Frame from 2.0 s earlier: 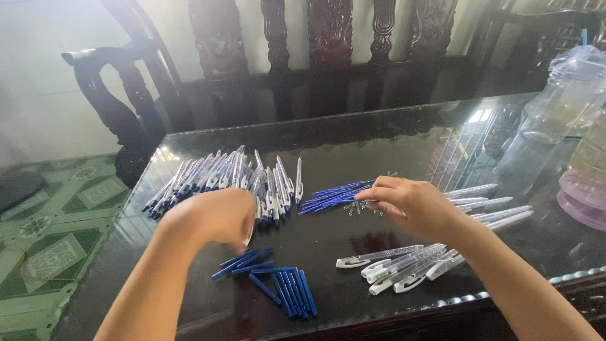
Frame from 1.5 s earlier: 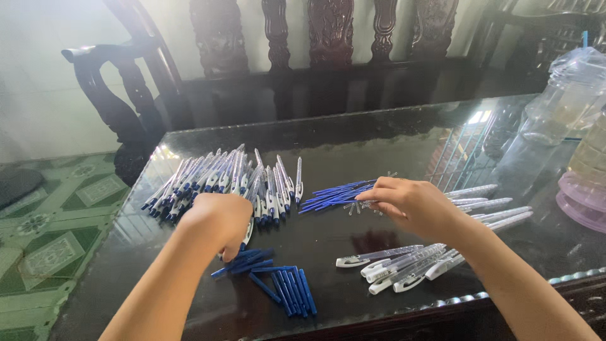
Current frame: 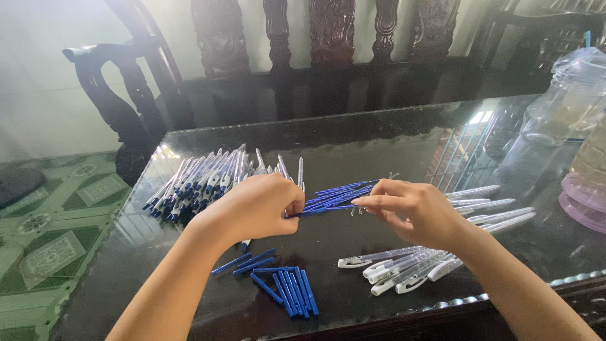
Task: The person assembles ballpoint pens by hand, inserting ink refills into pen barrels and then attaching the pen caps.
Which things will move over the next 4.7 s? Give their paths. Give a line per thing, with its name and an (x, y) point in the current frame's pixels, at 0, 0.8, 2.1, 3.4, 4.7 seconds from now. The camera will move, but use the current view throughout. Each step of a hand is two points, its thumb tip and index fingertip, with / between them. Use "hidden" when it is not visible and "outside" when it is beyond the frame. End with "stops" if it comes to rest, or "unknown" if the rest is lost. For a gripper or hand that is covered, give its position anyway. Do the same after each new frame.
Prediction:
clear pen barrel with white clip: (398, 197) (402, 193) (203, 161) hidden hidden
clear pen barrel with white clip: (380, 256) (380, 256) (380, 256) (389, 207) (381, 204)
blue pen cap: (295, 214) (331, 198) hidden hidden hidden
left hand: (298, 219)/(289, 218) (318, 203)/(322, 203) (194, 166)/(190, 174) (338, 216)/(331, 223) (335, 207)/(340, 203)
right hand: (371, 207)/(356, 207) (375, 198)/(370, 195) (357, 234)/(353, 214) (392, 215)/(390, 210) (385, 204)/(379, 204)

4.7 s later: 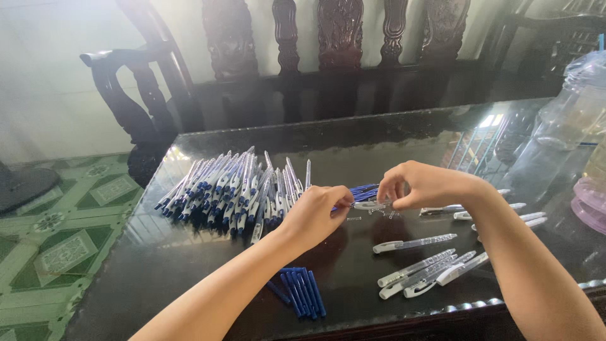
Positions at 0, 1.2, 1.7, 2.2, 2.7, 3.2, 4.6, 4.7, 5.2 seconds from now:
clear pen barrel with white clip: (390, 207) (385, 166) (398, 166) (397, 168) (388, 178) (385, 187) (374, 190) stops
blue pen cap: hidden hidden hidden hidden hidden (237, 269) (305, 173) stops
thin blue ink refill: hidden (346, 199) (343, 174) (341, 167) (338, 174) (350, 193) (332, 192) stops
left hand: (343, 209)/(349, 206) (338, 216)/(331, 203) (314, 177)/(308, 182) (309, 169)/(302, 176) (317, 178)/(313, 179) (243, 270)/(236, 245) (311, 180)/(312, 152) (309, 179)/(310, 152) (309, 178)/(308, 155)
right hand: (394, 207)/(387, 207) (385, 176)/(383, 183) (394, 168)/(373, 170) (390, 169)/(369, 170) (377, 180)/(355, 180) (374, 189)/(357, 194) (361, 188)/(333, 189) (360, 187)/(333, 187) (364, 185)/(335, 185)

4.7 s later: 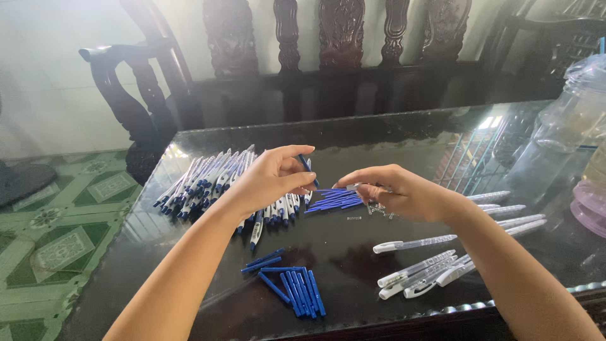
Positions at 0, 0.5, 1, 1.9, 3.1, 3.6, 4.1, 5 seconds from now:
clear pen barrel with white clip: (377, 189) (378, 185) (379, 179) (377, 186) (258, 135) hidden hidden hidden
clear pen barrel with white clip: (414, 243) (414, 243) (414, 243) (414, 243) (414, 243) (414, 243) (411, 224) (395, 205)
blue pen cap: (309, 170) (309, 171) (305, 165) (326, 189) hidden hidden hidden hidden
thin blue ink refill: (334, 189) (335, 187) (338, 177) hidden hidden hidden hidden hidden
small metal spring: (354, 218) (354, 218) (354, 218) (354, 218) (354, 218) (354, 218) (357, 212) (362, 200)
left hand: (312, 177)/(313, 150) (312, 176)/(311, 153) (302, 167)/(308, 155) (318, 192)/(312, 195) (235, 159)/(230, 159) (227, 169)/(206, 177) (348, 222)/(348, 216) (357, 200)/(355, 186)
right hand: (363, 186)/(336, 185) (367, 183)/(338, 184) (368, 179)/(340, 175) (364, 192)/(339, 179) (376, 192)/(372, 167) (403, 255)/(384, 233) (400, 229)/(402, 220) (373, 215)/(366, 218)

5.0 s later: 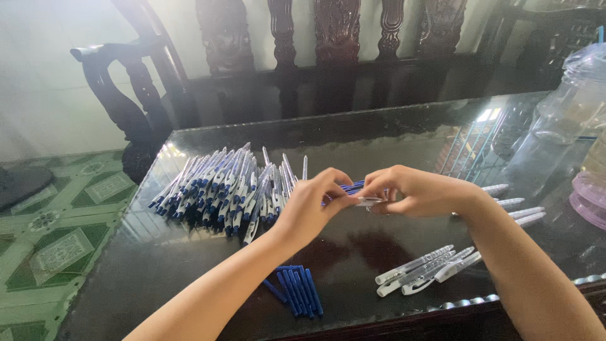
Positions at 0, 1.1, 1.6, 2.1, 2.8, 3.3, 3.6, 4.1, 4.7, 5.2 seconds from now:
clear pen barrel with white clip: (390, 202) (396, 181) (392, 185) (394, 184) (388, 188) (386, 189) (386, 190) (375, 189) (376, 188) (238, 144)
blue pen cap: (262, 257) (262, 257) (263, 257) (265, 257) (303, 205) (304, 206) (309, 205) (323, 192) hidden hidden
thin blue ink refill: hidden (339, 181) (341, 186) (340, 189) (329, 198) (327, 199) (329, 199) hidden hidden hidden
left hand: (352, 197)/(350, 184) (295, 191)/(300, 195) (304, 187)/(310, 195) (258, 263)/(252, 252) (295, 211)/(281, 212) (299, 213)/(284, 215) (299, 213)/(288, 214) (314, 197)/(317, 192) (322, 195)/(337, 180) (230, 160)/(217, 160)
right hand: (369, 213)/(361, 216) (380, 186)/(364, 182) (366, 190)/(348, 183) (368, 191)/(351, 193) (357, 191)/(336, 194) (358, 196)/(333, 197) (355, 196)/(330, 198) (350, 197)/(330, 179) (349, 201)/(332, 154) (379, 229)/(356, 206)

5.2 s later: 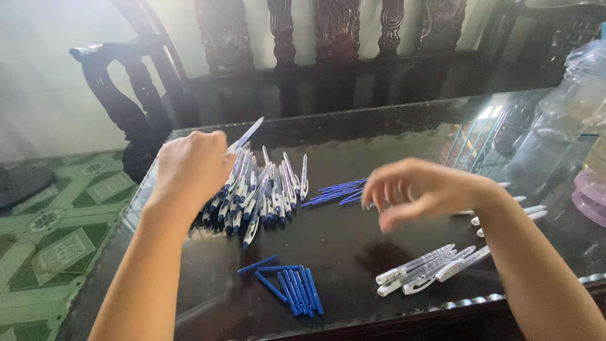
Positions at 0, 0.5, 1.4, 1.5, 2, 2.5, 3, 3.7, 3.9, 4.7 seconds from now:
clear pen barrel with white clip: (239, 143) (194, 158) hidden hidden hidden hidden hidden hidden hidden hidden
clear pen barrel with white clip: (416, 263) (418, 248) (402, 195) (402, 195) (390, 188) (387, 184) (387, 188) (385, 184) (379, 179) (406, 173)
left hand: (231, 159)/(217, 158) (185, 172)/(173, 187) (311, 200)/(294, 193) (328, 218)/(310, 208) (346, 215)/(332, 206) (355, 213)/(354, 208) (337, 197)/(341, 194) (342, 196)/(337, 196) (332, 192)/(328, 195) (305, 197)/(310, 198)
right hand: (379, 228)/(357, 205) (397, 263)/(385, 247) (389, 208)/(386, 207) (390, 207)/(388, 211) (367, 202)/(367, 204) (358, 199)/(355, 197) (367, 201)/(357, 203) (353, 198)/(346, 195) (361, 176)/(345, 154) (376, 192)/(365, 188)

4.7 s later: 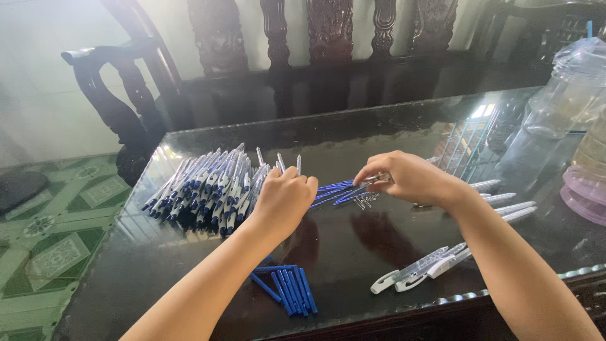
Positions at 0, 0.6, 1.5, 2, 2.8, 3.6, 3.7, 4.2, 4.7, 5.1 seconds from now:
clear pen barrel with white clip: (396, 171) (396, 176) (392, 181) (387, 181) (387, 182) (387, 181) (392, 181) (370, 178) (367, 183) (243, 152)
blue pen cap: hidden hidden (253, 261) (283, 202) (284, 202) (284, 200) (289, 199) (312, 186) hidden hidden
thin blue ink refill: (335, 187) (335, 187) (332, 189) (329, 189) (325, 190) (324, 191) (328, 192) hidden hidden hidden
left hand: (298, 197)/(303, 198) (296, 194)/(303, 198) (242, 270)/(239, 257) (272, 217)/(268, 211) (272, 215)/(268, 209) (275, 210)/(269, 206) (279, 204)/(273, 203) (309, 191)/(307, 190) (323, 195)/(313, 191) (219, 173)/(218, 181)
right hand: (367, 191)/(357, 187) (364, 193)/(351, 189) (359, 193)/(348, 191) (354, 193)/(339, 191) (354, 191)/(338, 187) (356, 193)/(341, 192) (355, 191)/(343, 190) (340, 189)/(325, 174) (338, 194)/(323, 167) (373, 246)/(368, 226)

